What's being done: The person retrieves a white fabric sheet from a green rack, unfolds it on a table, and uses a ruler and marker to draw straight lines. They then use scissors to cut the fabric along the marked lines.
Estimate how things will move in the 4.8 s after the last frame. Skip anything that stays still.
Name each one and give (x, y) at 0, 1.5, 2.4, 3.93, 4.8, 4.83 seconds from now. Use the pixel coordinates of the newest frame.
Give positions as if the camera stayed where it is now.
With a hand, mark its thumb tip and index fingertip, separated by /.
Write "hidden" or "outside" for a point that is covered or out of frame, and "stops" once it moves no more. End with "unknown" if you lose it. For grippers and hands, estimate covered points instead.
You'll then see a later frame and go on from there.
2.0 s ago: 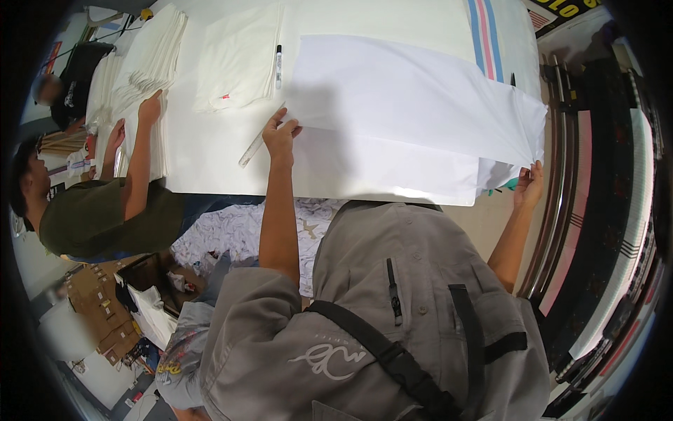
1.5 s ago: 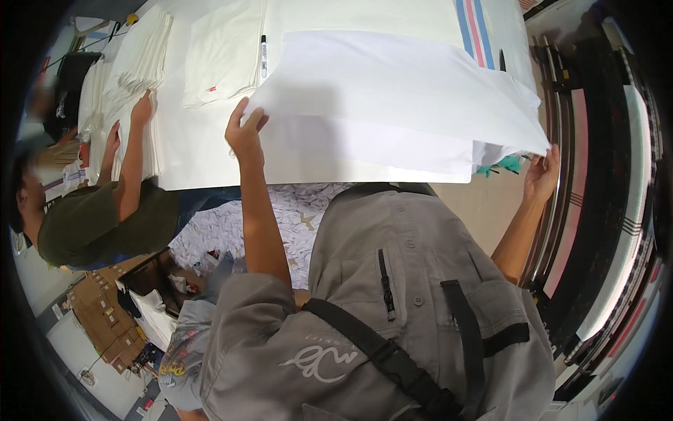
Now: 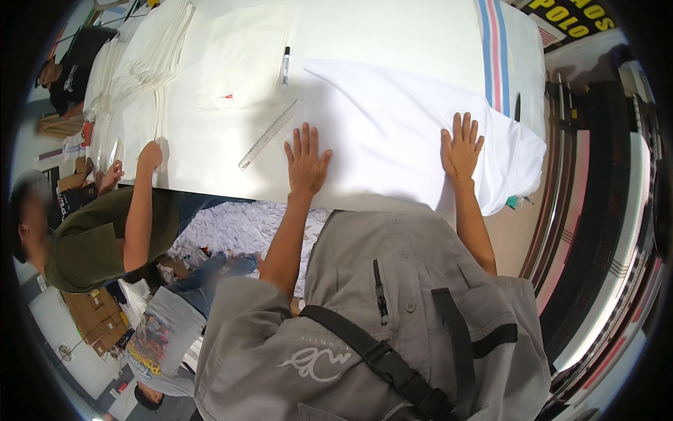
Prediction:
white fabric garment: (415, 135) (398, 142) (420, 139) (425, 137) (420, 128) (420, 128)
left hand: (330, 151)/(313, 130) (344, 167)/(318, 149) (338, 151)/(315, 129) (326, 84)/(306, 67) (332, 138)/(306, 123) (331, 138)/(306, 123)
right hand: (446, 132)/(460, 116) (311, 73)/(317, 70) (494, 104)/(495, 96) (484, 87)/(484, 93) (441, 124)/(447, 101) (441, 124)/(447, 101)

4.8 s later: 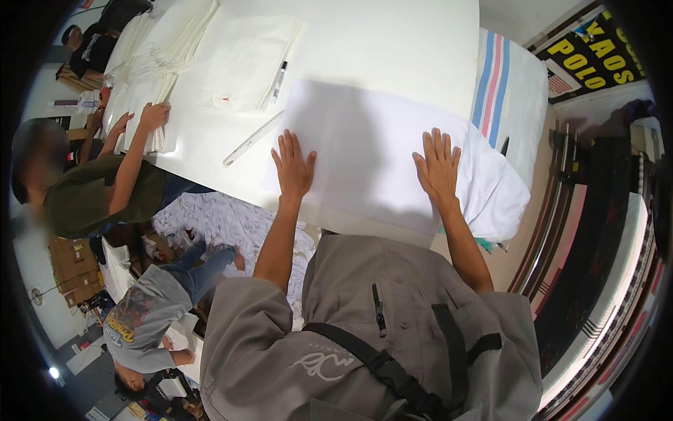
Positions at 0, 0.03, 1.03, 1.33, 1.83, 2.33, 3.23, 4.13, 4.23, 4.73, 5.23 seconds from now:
clear plastic ruler: (253, 139) (253, 139) (254, 144) (290, 137) (300, 138) (293, 135) (288, 135) (285, 134) (285, 134) (289, 126) (290, 126)
left hand: (311, 153)/(291, 135) (311, 153)/(290, 135) (245, 181)/(243, 181) (290, 179)/(287, 177) (284, 164)/(284, 156) (279, 163)/(283, 153) (280, 161)/(284, 150) stops
right hand: (418, 156)/(429, 135) (417, 157)/(428, 135) (293, 164)/(294, 150) (300, 151)/(302, 143) (311, 148)/(313, 142) (305, 143)/(306, 138) (299, 141)/(302, 138) (296, 142)/(299, 138) (296, 141)/(299, 138) (299, 131)/(304, 128) (299, 132)/(305, 128)

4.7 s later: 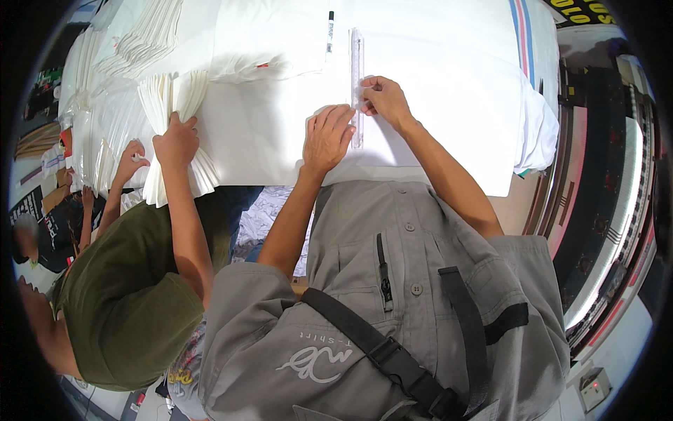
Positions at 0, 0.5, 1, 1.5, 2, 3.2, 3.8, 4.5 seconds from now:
white fabric garment: (452, 102) (452, 102) (452, 102) (452, 102) (452, 102) (439, 105) (433, 94) (441, 84)
clear plastic ruler: (357, 87) (357, 87) (359, 86) (359, 87) (370, 86) (494, 51) (498, 41) (516, 106)
left hand: (354, 129)/(353, 111) (354, 130)/(354, 113) (355, 130)/(354, 112) (353, 129)/(355, 113) (350, 129)/(350, 112) (354, 57)/(331, 34) (355, 38)/(331, 18) (225, 61)/(233, 67)
right hand: (364, 91)/(364, 87) (363, 93)/(364, 88) (365, 93)/(365, 87) (365, 92)/(366, 88) (380, 86)/(376, 83) (496, 63)/(492, 64) (500, 53)/(499, 51) (505, 99)/(505, 96)

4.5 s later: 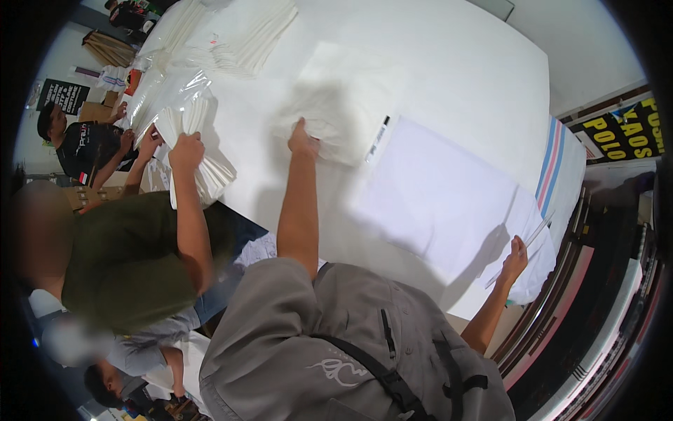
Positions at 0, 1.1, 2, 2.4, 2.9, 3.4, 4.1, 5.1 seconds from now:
white fabric garment: (457, 208) (457, 208) (457, 208) (457, 208) (468, 218) (464, 220) (463, 219) (444, 206)
clear plastic ruler: (523, 247) (480, 230) (394, 202) (391, 202) (348, 202) stops
marker with black cap: (376, 139) (376, 139) (371, 143) (414, 230) (482, 269) (391, 243) (381, 239) (368, 214)
folded cream shirts with red tag: (336, 105) (322, 63) (320, 54) stops
left hand: (298, 116)/(302, 123) (283, 72)/(283, 85) (368, 157)/(361, 160) (396, 246)/(394, 240) (414, 147)/(416, 133) (409, 124)/(411, 115) (414, 127)/(412, 122) (364, 128)/(364, 108)
right hand: (515, 239)/(517, 235) (471, 230)/(473, 227) (386, 213)/(402, 199) (407, 217)/(402, 210) (475, 260)/(477, 254) (373, 234)/(379, 219) (368, 234)/(375, 223) (359, 217)/(362, 206)

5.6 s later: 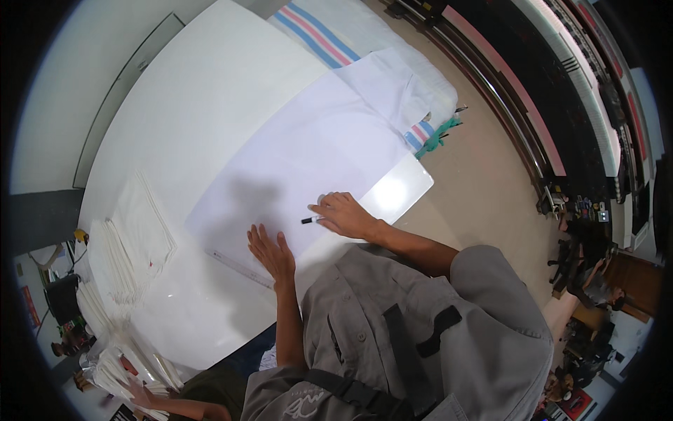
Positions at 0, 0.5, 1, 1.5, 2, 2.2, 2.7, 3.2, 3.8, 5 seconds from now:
clear plastic ruler: (244, 270) (244, 270) (244, 270) (244, 270) (244, 270) (244, 270) (242, 276) (220, 294) (217, 289) (217, 289)
large white-handled scissors: (368, 56) (368, 56) (368, 56) (408, 98) (451, 130) (459, 152) (360, 234) (308, 302) (298, 339) (287, 310)
left hand: (279, 235)/(260, 226) (309, 212)/(291, 202) (308, 215)/(292, 205) (308, 215)/(292, 205) (314, 208)/(294, 197) (291, 234)/(270, 227) (262, 279)/(244, 271) (233, 295)/(218, 288) (259, 289)/(250, 276) (263, 290)/(257, 276)
right hand: (324, 219)/(317, 206) (420, 104)/(424, 105) (404, 98)/(402, 94) (407, 114)/(413, 98) (452, 143)/(454, 143) (465, 150)/(460, 155) (365, 239)/(371, 229) (324, 302)/(333, 291) (321, 341)/(329, 327) (296, 322)/(310, 302)

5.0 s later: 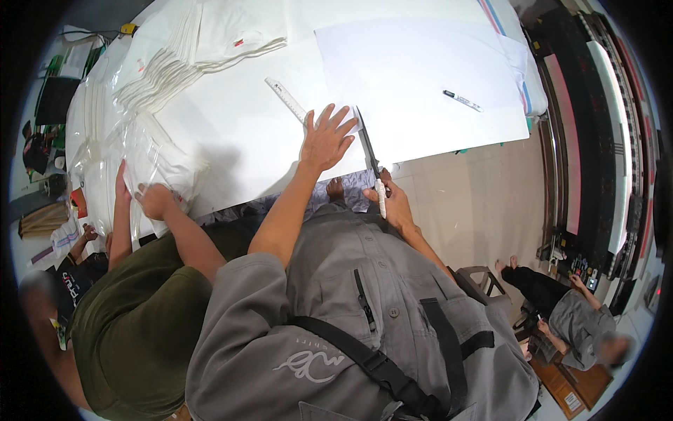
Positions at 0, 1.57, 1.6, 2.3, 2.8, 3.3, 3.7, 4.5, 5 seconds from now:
large white-handled scissors: (374, 166) (375, 153) (375, 153) (369, 141) (367, 130) (367, 125) (366, 118) (356, 87) (353, 76)
right hand: (365, 193)/(378, 186) (362, 176)/(376, 175) (363, 176)/(375, 176) (358, 160)/(370, 161) (357, 148)/(367, 154) (358, 138)/(369, 149) (355, 132)/(366, 139) (349, 98)/(357, 112) (346, 85)/(354, 99)

